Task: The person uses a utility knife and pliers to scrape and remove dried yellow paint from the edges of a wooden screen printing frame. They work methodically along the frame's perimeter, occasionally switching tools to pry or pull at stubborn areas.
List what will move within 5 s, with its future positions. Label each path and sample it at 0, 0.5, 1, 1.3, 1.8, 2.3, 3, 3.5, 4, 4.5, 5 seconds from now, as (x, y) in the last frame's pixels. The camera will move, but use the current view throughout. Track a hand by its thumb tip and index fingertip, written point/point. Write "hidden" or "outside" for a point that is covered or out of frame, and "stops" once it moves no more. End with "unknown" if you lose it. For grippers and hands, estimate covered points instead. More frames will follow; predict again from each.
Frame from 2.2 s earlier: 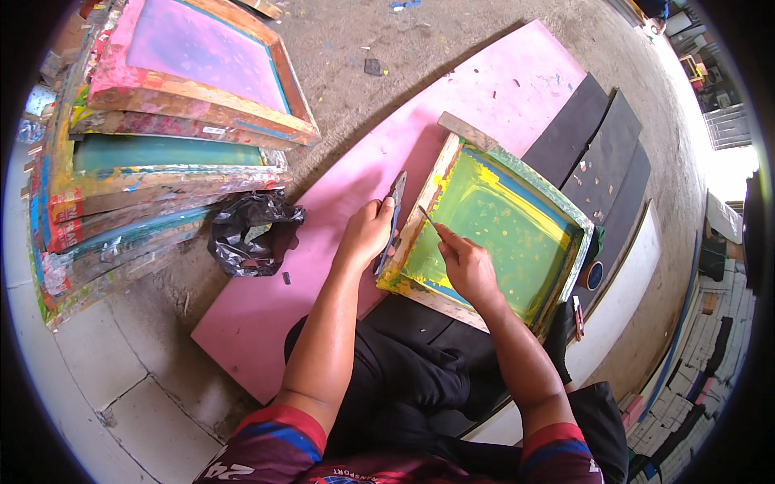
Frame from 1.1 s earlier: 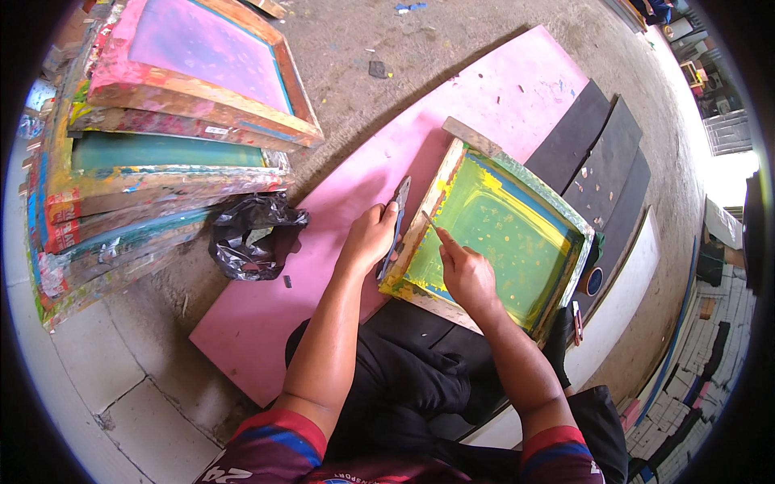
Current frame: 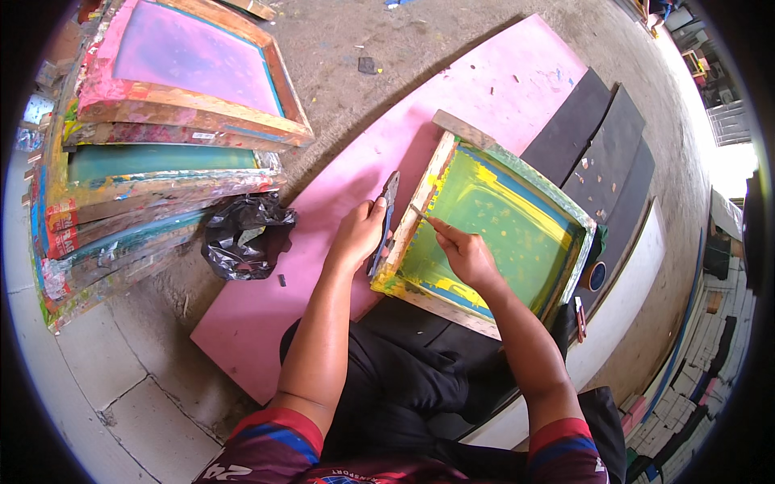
thin metal scraping tool: (426, 219) (427, 220) (426, 217) (434, 236) (431, 235) (435, 236) (429, 235) (429, 233) (427, 232) (432, 234) (433, 211)
left hand: (382, 199)/(386, 216) (382, 198)/(386, 216) (387, 202)/(386, 219) (393, 228)/(387, 221) stops
right hand: (439, 232)/(433, 215) (442, 231)/(429, 223) (442, 229)/(430, 222) (446, 256)/(442, 237) (439, 259)/(435, 239) (443, 260)/(439, 240) (436, 257)/(434, 238) (438, 257)/(435, 238) (439, 255)/(434, 234) (442, 243)/(427, 239) (441, 233)/(438, 214)

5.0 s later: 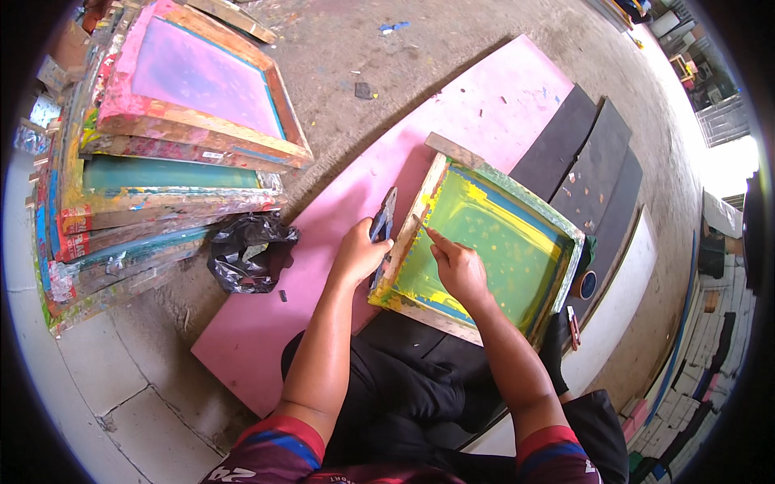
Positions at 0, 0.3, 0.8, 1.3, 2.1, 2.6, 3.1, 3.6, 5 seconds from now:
right hand: (435, 250)/(431, 231) (434, 251)/(431, 234) (433, 245)/(428, 228) (433, 233)/(427, 215) (439, 262)/(436, 244) (440, 256)/(434, 238) (437, 251)/(430, 233) (441, 244)/(428, 240) (437, 231)/(433, 215)

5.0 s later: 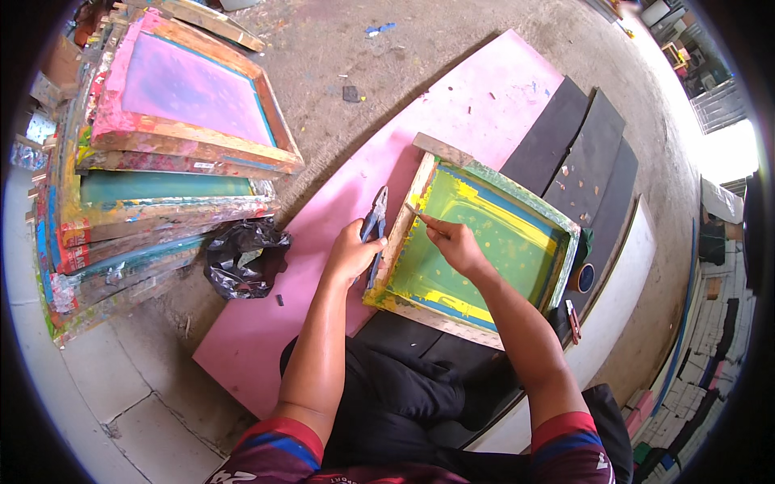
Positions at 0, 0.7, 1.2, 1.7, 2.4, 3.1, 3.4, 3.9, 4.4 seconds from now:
thin metal scraping tool: (419, 215) (419, 214) (426, 227) (424, 224) (426, 229) (423, 204) (426, 204) (425, 200) (424, 198)
right hand: (428, 230)/(424, 214) (431, 229)/(426, 215) (434, 250)/(431, 232) (432, 240)/(430, 222) (436, 236)/(427, 230) (430, 223)/(427, 208) (431, 220)/(428, 204) (434, 214)/(429, 195) (434, 208)/(425, 200)

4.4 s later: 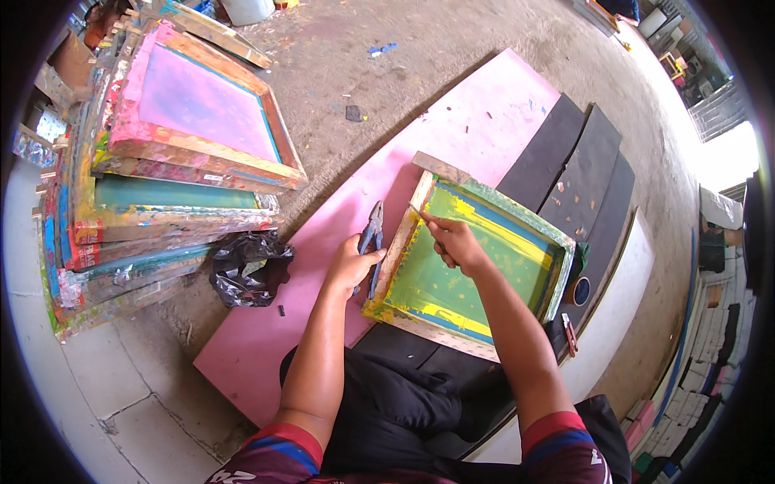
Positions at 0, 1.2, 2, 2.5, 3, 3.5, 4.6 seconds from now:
thin metal scraping tool: (423, 215) (426, 228) (426, 224) (438, 222) (430, 211) (430, 209) (435, 215)
right hand: (432, 225)/(423, 217) (435, 243)/(432, 226) (437, 232)/(431, 216) (447, 238)/(439, 223) (440, 227)/(436, 212) stops

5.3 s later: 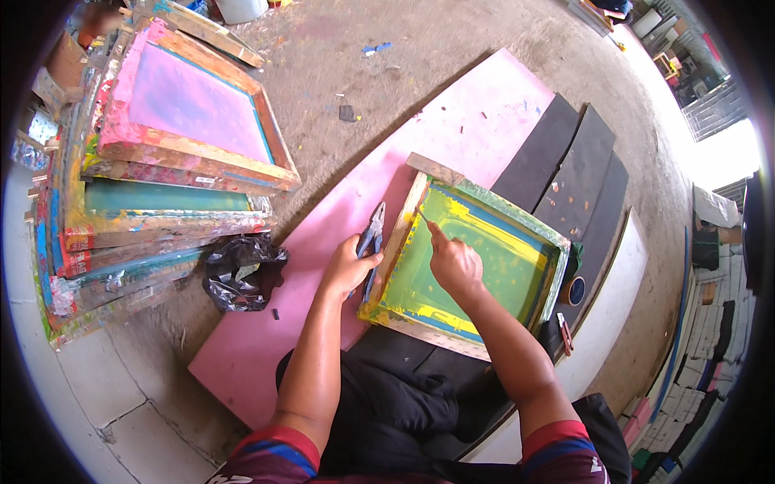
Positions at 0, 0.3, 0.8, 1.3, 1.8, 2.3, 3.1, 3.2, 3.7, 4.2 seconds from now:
thin metal scraping tool: (427, 223) (426, 222) (426, 223) (429, 218) (435, 208) (425, 201) (433, 203) (435, 205) (437, 196) (434, 190)
right hand: (435, 244)/(432, 233) (431, 233)/(428, 216) (434, 234)/(428, 228) (437, 229)/(432, 216) (443, 221)/(442, 210) (433, 217)/(430, 206) (440, 209)/(431, 204) (441, 206)/(429, 202) (444, 207)/(443, 196) (439, 199)/(435, 188)

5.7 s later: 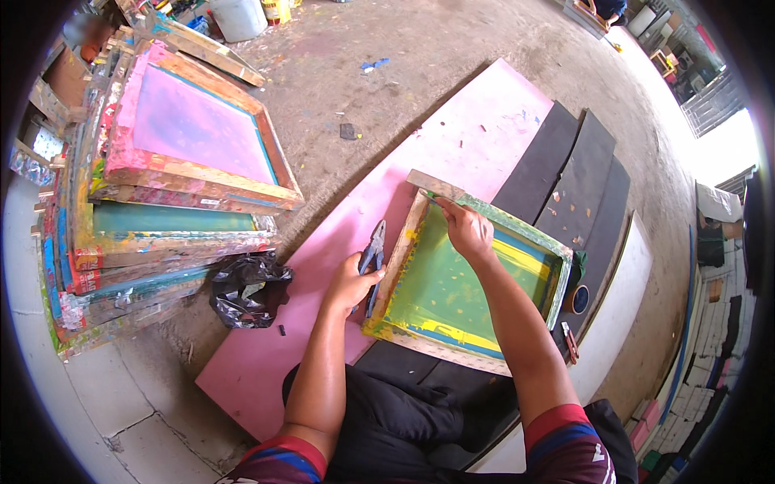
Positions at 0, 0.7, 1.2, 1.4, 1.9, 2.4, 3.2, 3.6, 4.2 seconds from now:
thin metal scraping tool: (437, 203) (444, 214) (443, 214) (444, 215) (443, 216) (446, 216) (437, 226) stops
right hand: (447, 216)/(442, 203) (449, 221)/(448, 218) (450, 230)/(448, 219) (450, 226)/(447, 215) (449, 224)/(447, 215) (451, 219)/(446, 214) (444, 240)/(443, 227) stops

